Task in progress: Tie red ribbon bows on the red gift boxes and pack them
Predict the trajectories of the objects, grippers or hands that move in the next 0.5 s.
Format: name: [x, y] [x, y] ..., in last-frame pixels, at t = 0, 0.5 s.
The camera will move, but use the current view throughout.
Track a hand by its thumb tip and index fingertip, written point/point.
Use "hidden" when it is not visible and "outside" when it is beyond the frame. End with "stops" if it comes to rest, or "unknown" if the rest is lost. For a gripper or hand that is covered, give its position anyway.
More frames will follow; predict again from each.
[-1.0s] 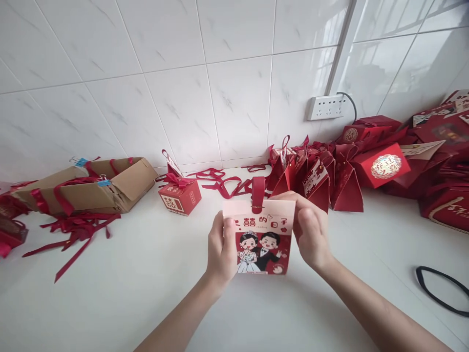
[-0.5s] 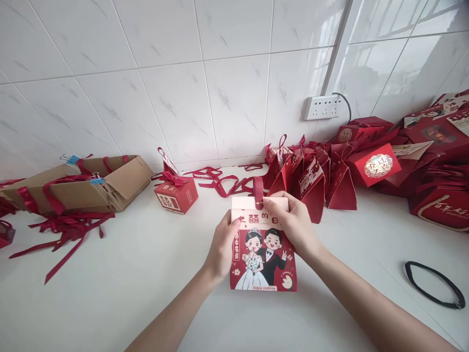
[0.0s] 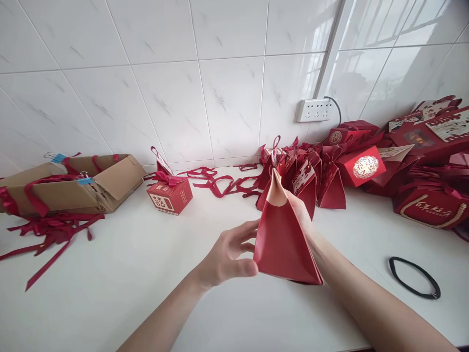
triangular red gift box with cartoon bride and groom: [284, 238] [244, 204]
left hand: [262, 261]/[276, 222] [225, 204]/[242, 214]
right hand: [280, 184]/[274, 209] [277, 184]/[255, 184]

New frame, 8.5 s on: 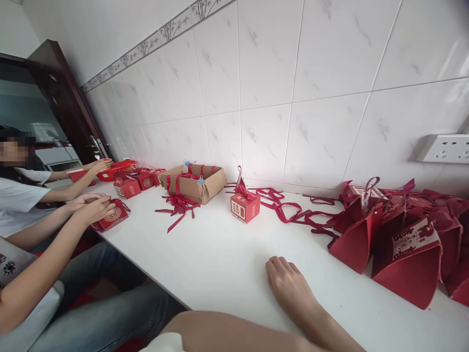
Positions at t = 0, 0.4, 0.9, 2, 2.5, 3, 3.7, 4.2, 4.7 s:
small square red gift box with ribbon bow: [245, 205] [247, 206] [268, 214] [312, 269] [310, 266] [308, 263] [312, 257] [308, 257] [305, 262]
right hand: [280, 269]/[272, 277] [278, 272]/[270, 276] [299, 249]/[293, 251] [333, 249]/[341, 268] [334, 247]/[334, 262] [336, 245]/[324, 254] [339, 247]/[338, 260] [326, 250]/[327, 253] [324, 253]/[323, 263]

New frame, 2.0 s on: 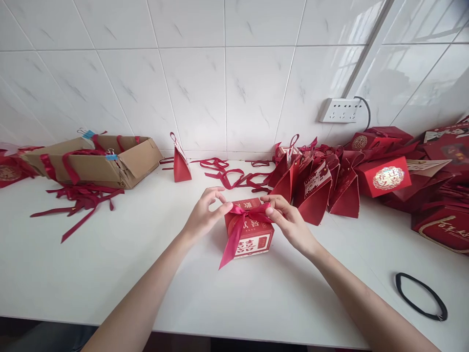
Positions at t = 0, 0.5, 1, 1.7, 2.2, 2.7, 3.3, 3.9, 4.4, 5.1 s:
small square red gift box with ribbon bow: [249, 229] [248, 227] [246, 225] [249, 218] [246, 219] [244, 225] [241, 222] [241, 224] [241, 222] [248, 202]
left hand: [233, 202]/[226, 207] [232, 201]/[226, 207] [230, 201]/[226, 211] [229, 204]/[224, 215] [237, 206]/[222, 199] [240, 211]/[236, 192] [245, 219]/[234, 192] [241, 209]/[233, 193] [242, 213]/[234, 204] [232, 201]/[226, 196]
right hand: [264, 205]/[272, 219] [265, 203]/[266, 216] [267, 201]/[259, 212] [269, 202]/[269, 214] [260, 208]/[261, 210] [258, 211]/[258, 220] [257, 223]/[268, 229] [257, 227]/[273, 237] [276, 227]/[266, 213] [255, 224]/[269, 185]

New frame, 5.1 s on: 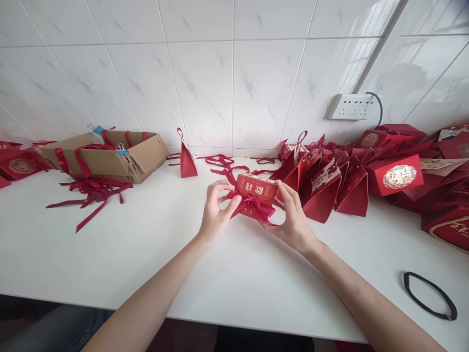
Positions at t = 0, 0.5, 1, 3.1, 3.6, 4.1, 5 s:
left hand: [240, 196]/[233, 191] [254, 219]/[247, 224] [252, 221]/[251, 227] unknown

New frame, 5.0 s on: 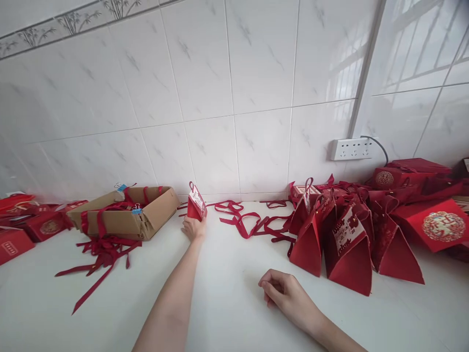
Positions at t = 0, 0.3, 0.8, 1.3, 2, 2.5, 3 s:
triangular red gift box with white flap and window: [196, 206] [219, 218] [292, 343] [305, 347] outside outside outside
left hand: [204, 214]/[190, 213] [217, 230]/[208, 222] [247, 303]/[252, 254] [288, 277]/[278, 267] [299, 289]/[299, 287] [287, 275]/[290, 294] [288, 278]/[286, 294]
right hand: [261, 282]/[262, 291] [270, 266]/[269, 272] [286, 285]/[288, 255] [309, 269]/[301, 268] [298, 277]/[297, 287] [298, 286]/[287, 279] [296, 283]/[291, 281]

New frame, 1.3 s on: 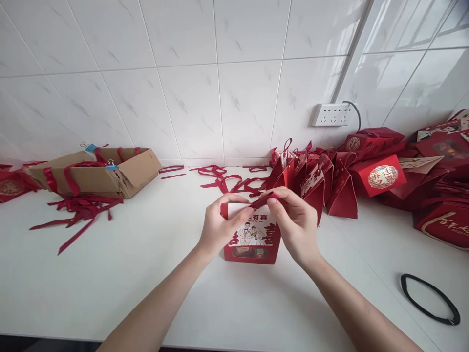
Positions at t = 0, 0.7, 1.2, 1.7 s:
triangular red gift box with white flap and window: [252, 234] [248, 244] stops
left hand: [252, 209]/[246, 205] [259, 214]/[260, 213] [252, 206]/[252, 220] [252, 208]/[250, 220]
right hand: [269, 199]/[263, 199] [260, 205]/[258, 212] [259, 213]/[251, 208] [258, 212]/[254, 210]

